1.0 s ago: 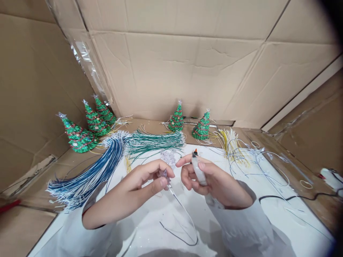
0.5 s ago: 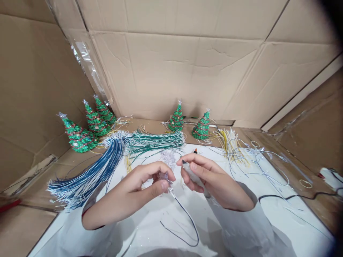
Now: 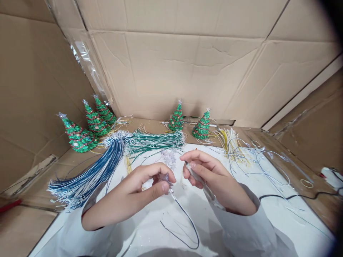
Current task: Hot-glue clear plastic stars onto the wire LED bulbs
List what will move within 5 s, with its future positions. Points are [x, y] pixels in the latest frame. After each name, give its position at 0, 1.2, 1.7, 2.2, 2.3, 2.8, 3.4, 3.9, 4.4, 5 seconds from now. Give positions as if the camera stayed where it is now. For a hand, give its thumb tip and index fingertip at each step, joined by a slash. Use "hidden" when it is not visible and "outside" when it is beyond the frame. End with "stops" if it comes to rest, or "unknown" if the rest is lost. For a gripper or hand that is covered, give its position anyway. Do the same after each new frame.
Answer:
blue-white LED wire with clear star: [186, 215] [224, 202] [272, 121] hidden hidden hidden hidden hidden hidden hidden
white pen-like tool: [199, 179] outside outside outside outside [206, 190] [198, 187] [178, 172] [186, 189] [184, 192]
left hand: [172, 183]/[176, 185] [203, 172]/[198, 171] [266, 79]/[260, 87] [247, 141]/[240, 138] [240, 155]/[236, 154] [180, 188]/[196, 185] [189, 191]/[181, 198] [178, 173]/[174, 184] [186, 189]/[181, 191] [183, 182]/[184, 181]
right hand: [190, 162]/[182, 160] outside unknown

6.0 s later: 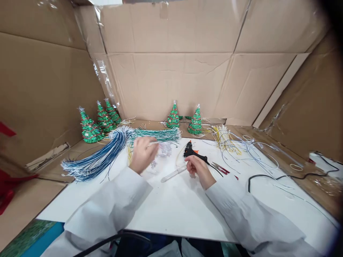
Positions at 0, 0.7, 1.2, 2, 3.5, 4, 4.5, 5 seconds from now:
black hot glue gun: [191, 152] [191, 152] [191, 152] [191, 152] [191, 152] [192, 153] [192, 152] [198, 143]
bundle of blue-white LED wires: [102, 157] [99, 156] [101, 146] [101, 152] [102, 157] stops
clear plastic star: hidden hidden hidden hidden hidden [155, 161] [160, 152] [158, 151]
left hand: [158, 147]/[158, 147] [111, 140]/[111, 143] [93, 132]/[96, 130] [121, 140]/[118, 141] [155, 141]/[158, 142] [154, 167]/[157, 164] [163, 152]/[158, 152] [162, 151]/[157, 152]
right hand: [189, 156]/[186, 161] [191, 156]/[186, 163] [190, 156]/[185, 163] [189, 156]/[186, 164] [200, 109]/[194, 117] [197, 162]/[199, 156] [194, 156]/[197, 152] [198, 148]/[194, 150]

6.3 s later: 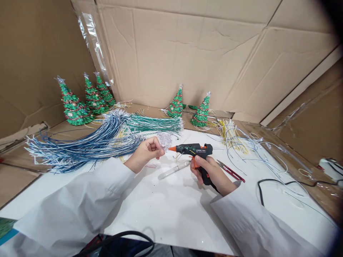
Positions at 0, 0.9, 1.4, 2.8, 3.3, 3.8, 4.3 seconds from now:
single blue-white LED wire: hidden hidden hidden [210, 191] [209, 199] [209, 203] [210, 208]
clear plastic star: [163, 148] [164, 149] [163, 147] [172, 165] [171, 163] [173, 166] [173, 167]
left hand: [167, 151]/[158, 149] [168, 152]/[158, 150] [166, 149]/[155, 150] [179, 171]/[170, 164] [178, 169]/[168, 163] [179, 173]/[168, 166] [179, 175]/[169, 168]
right hand: [194, 155]/[193, 167] [192, 157]/[191, 168] [187, 164]/[188, 166] [190, 158]/[190, 161] [187, 161]/[185, 164] [183, 164]/[183, 168] [182, 166]/[183, 170]

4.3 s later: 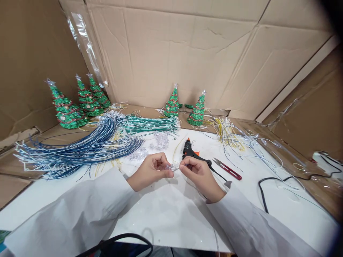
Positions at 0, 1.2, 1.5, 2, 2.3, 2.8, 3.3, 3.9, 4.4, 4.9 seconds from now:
clear plastic star: [170, 167] [169, 173] [169, 173] [170, 173] [170, 174] [172, 168] [172, 165] [172, 166] stops
left hand: [177, 175]/[166, 169] [177, 183]/[165, 175] [177, 183]/[165, 175] [177, 184]/[164, 176] [177, 184]/[164, 176] [177, 176]/[168, 169] [174, 167]/[172, 165] [175, 168]/[169, 178] stops
right hand: [180, 166]/[181, 170] [179, 171]/[180, 175] [178, 172]/[181, 176] [178, 172]/[181, 176] [178, 173]/[181, 177] [179, 167]/[180, 171] [180, 163]/[181, 167] [179, 168]/[180, 173] stops

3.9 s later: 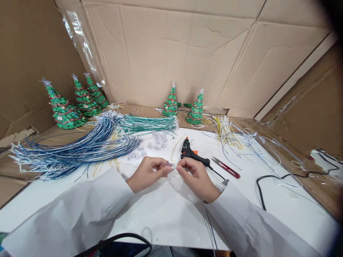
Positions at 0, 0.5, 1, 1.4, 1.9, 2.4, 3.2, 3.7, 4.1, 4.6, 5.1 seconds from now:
black hot glue gun: [189, 151] [189, 151] [189, 151] [189, 151] [189, 151] [188, 153] [187, 150] [204, 139] [198, 142] [191, 153] [190, 153]
single blue-white LED wire: [206, 209] [205, 209] [206, 209] [189, 188] [248, 133] hidden hidden hidden hidden hidden hidden
clear plastic star: [170, 166] [170, 167] [170, 167] [158, 146] hidden hidden hidden hidden hidden hidden hidden
clear plastic star: hidden hidden hidden hidden hidden hidden hidden [144, 150] [143, 148] [158, 149] [157, 150]
left hand: [173, 167]/[167, 178] [173, 169]/[167, 180] [172, 169]/[165, 180] [160, 147]/[157, 154] [148, 138]/[148, 141] [135, 137]/[135, 137] [141, 142]/[142, 145] [144, 149]/[147, 148] [143, 147]/[144, 147] [159, 149]/[160, 148] [156, 147]/[157, 147]
right hand: [178, 167]/[178, 172] [178, 169]/[178, 174] [177, 168]/[178, 174] [177, 164]/[180, 173] [239, 130]/[237, 127] [188, 162]/[191, 146] [188, 155]/[187, 149] [204, 142]/[194, 142] [204, 142]/[189, 147] [187, 159]/[185, 166] [187, 158]/[187, 166]

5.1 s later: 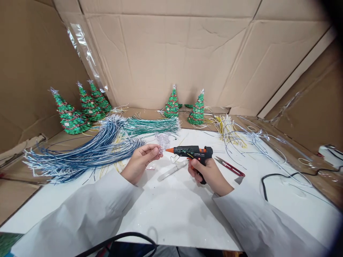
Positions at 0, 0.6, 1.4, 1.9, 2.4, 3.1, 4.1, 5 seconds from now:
black hot glue gun: [193, 153] [192, 155] [193, 155] [192, 156] [187, 162] [197, 152] [194, 151] [201, 153]
clear plastic star: [160, 151] [162, 153] [163, 153] [162, 152] [161, 152] [130, 141] [133, 131] [174, 153]
left hand: [159, 149]/[161, 148] [162, 152]/[162, 150] [163, 152]/[162, 151] [163, 152]/[161, 150] [162, 151]/[161, 151] [133, 141]/[131, 144] [134, 132]/[135, 131] [175, 155]/[176, 153]
right hand: [191, 158]/[190, 167] [188, 159]/[192, 166] [188, 159]/[193, 168] [186, 161]/[188, 172] [183, 167]/[187, 166] [199, 159]/[200, 151] [199, 152]/[205, 146] [175, 155]/[172, 152]

